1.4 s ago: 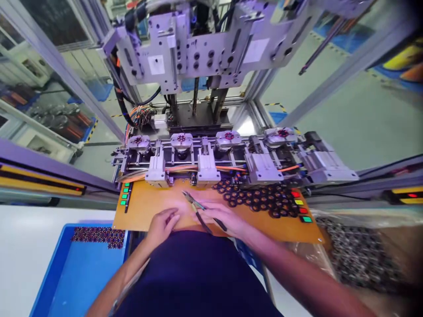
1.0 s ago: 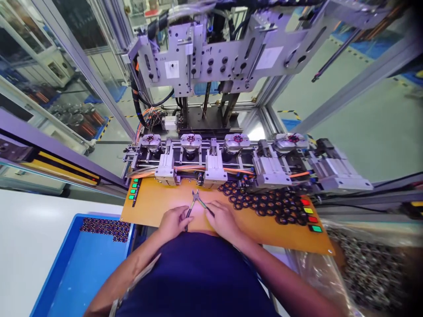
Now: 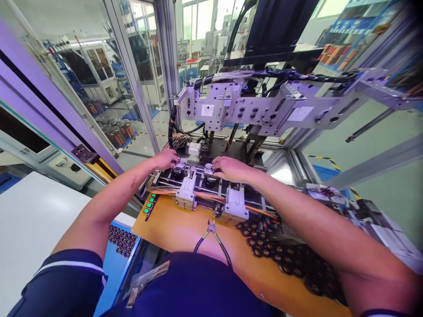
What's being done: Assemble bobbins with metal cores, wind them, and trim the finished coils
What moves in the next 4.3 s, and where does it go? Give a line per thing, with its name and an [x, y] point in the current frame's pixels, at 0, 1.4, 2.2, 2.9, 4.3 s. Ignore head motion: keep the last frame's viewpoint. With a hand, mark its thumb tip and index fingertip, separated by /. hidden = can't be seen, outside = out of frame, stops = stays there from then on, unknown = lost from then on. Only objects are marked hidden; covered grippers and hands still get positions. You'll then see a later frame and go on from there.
copper-wound ring coil: [177, 163] [172, 224] [177, 223] stops
copper-wound ring coil: [212, 167] [188, 230] [184, 225] stops
copper-wound ring coil: [264, 177] [264, 177] [259, 175] [264, 175] [180, 219]
copper-wound ring coil: [327, 192] [327, 192] [327, 188] [335, 185] [186, 221]
left hand: [176, 166]/[178, 161] [174, 227]/[176, 229] [263, 183]/[269, 174] [270, 184]/[268, 178] [169, 235]/[166, 223]
right hand: [211, 174]/[211, 170] [185, 233]/[187, 231] [335, 199]/[331, 187] [335, 191]/[338, 189] [265, 260]/[263, 253]

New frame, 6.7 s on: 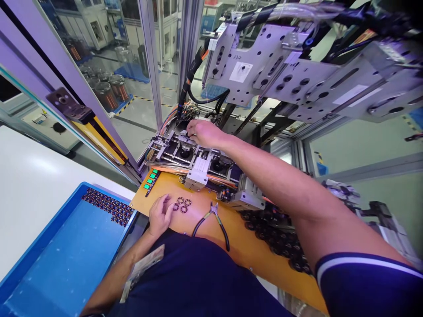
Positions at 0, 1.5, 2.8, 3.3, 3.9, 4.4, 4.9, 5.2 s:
black bobbin with metal core: hidden [263, 227] [234, 146] [234, 146] [233, 148] [237, 146] stops
black bobbin with metal core: hidden hidden hidden hidden hidden hidden [277, 235] [267, 236]
left hand: [172, 204]/[170, 196] [215, 211]/[220, 196] [171, 199]/[165, 188] [172, 198]/[166, 188] [171, 198]/[167, 188] [231, 165]/[236, 148] [255, 174]/[256, 151] [250, 243]/[259, 226]
right hand: [192, 137]/[188, 139] [254, 227]/[250, 226] [237, 150]/[231, 151] [238, 149]/[232, 152] [246, 159]/[230, 152] [337, 222]/[362, 200] [272, 241]/[265, 234] [268, 242]/[258, 237]

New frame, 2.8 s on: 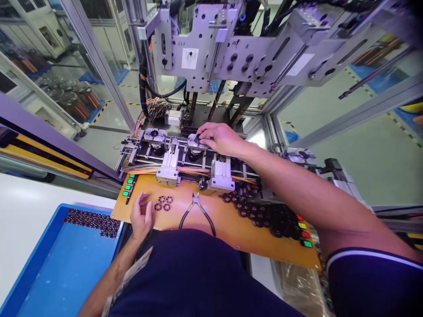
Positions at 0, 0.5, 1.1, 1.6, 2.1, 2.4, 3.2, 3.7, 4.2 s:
black bobbin with metal core: hidden hidden hidden hidden [251, 212] [237, 216] [249, 153] [250, 141] [248, 143]
left hand: [150, 203]/[143, 193] [151, 202]/[145, 192] [151, 202]/[145, 193] [196, 157]/[198, 140] [215, 162]/[213, 138] [220, 229]/[226, 211] [182, 205]/[182, 188] [158, 202]/[152, 191] [155, 201]/[146, 189]
right hand: [201, 141]/[197, 143] [201, 140]/[199, 143] [211, 147]/[197, 144] [280, 192]/[287, 169] [250, 219]/[244, 213] [242, 222]/[233, 219] [253, 160]/[245, 161] [256, 144]/[248, 145] [263, 151]/[246, 146]

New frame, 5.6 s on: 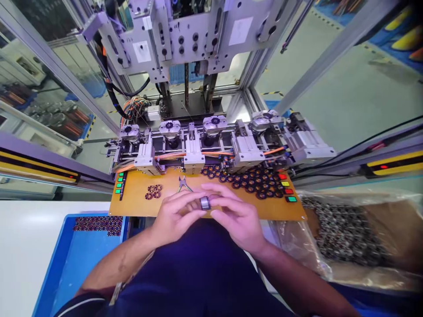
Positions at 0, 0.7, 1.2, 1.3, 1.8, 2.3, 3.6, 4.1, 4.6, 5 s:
copper-wound ring coil: [149, 195] [149, 195] [149, 195] [149, 195] [149, 195] [149, 195] [132, 201] [135, 199] [154, 270] outside
black bobbin with metal core: [205, 203] [271, 104] [269, 109] [269, 110] [268, 111] [264, 116] [264, 116] [264, 116] hidden hidden
left hand: [206, 212]/[208, 196] [141, 199]/[132, 190] [144, 195]/[134, 190] [144, 195]/[134, 190] [143, 195]/[134, 191] [143, 198]/[135, 193] [132, 201]/[127, 195] [139, 201]/[124, 196] [161, 266]/[144, 259] outside
right hand: [209, 210]/[205, 208] [274, 104]/[267, 108] [273, 109]/[267, 113] [272, 109]/[267, 113] [283, 118]/[263, 117] [288, 123]/[274, 116] unknown

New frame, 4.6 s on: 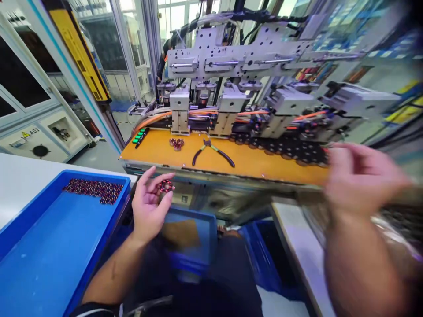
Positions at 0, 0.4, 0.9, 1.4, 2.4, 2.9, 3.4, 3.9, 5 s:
copper-wound ring coil: [166, 187] [181, 315] [211, 283] [203, 256] [209, 270] [221, 297] [213, 288] [213, 293] [213, 305]
left hand: [173, 192]/[156, 169] outside/[163, 299] [204, 295]/[197, 265] [207, 270]/[190, 228] [214, 291]/[213, 263] [222, 316]/[226, 285] [219, 312]/[223, 283] outside/[220, 280] outside/[218, 301]
right hand: [338, 147]/[316, 136] outside [229, 311]/[228, 290] [216, 263]/[215, 264] [219, 271]/[228, 280] [217, 287]/[217, 277] [223, 286]/[231, 292] [225, 289]/[231, 306] [232, 312]/[228, 308]

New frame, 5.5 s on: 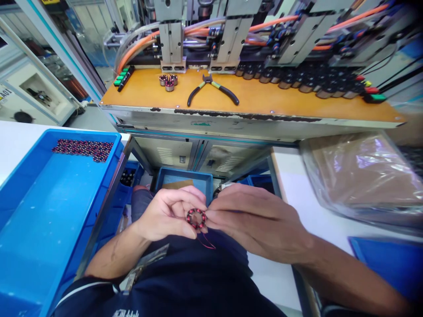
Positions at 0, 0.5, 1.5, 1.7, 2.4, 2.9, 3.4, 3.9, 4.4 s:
copper-wound ring coil: [196, 218] [199, 210] [198, 210] [196, 204] [196, 202] [198, 215] [200, 218] [197, 202] [196, 196]
left hand: [199, 242]/[206, 210] [197, 223]/[201, 204] [196, 223]/[201, 206] [189, 237]/[186, 211] [191, 234]/[187, 207] [188, 218]/[198, 211] [176, 211]/[194, 198] [204, 223]/[186, 209] [199, 214]/[190, 198]
right hand: [213, 220]/[209, 226] [212, 213]/[210, 217] [209, 214]/[208, 218] [210, 206]/[209, 208] [207, 206]/[207, 208] [209, 215]/[208, 219] [214, 211]/[210, 220] [218, 204]/[217, 210] [210, 199]/[212, 209]

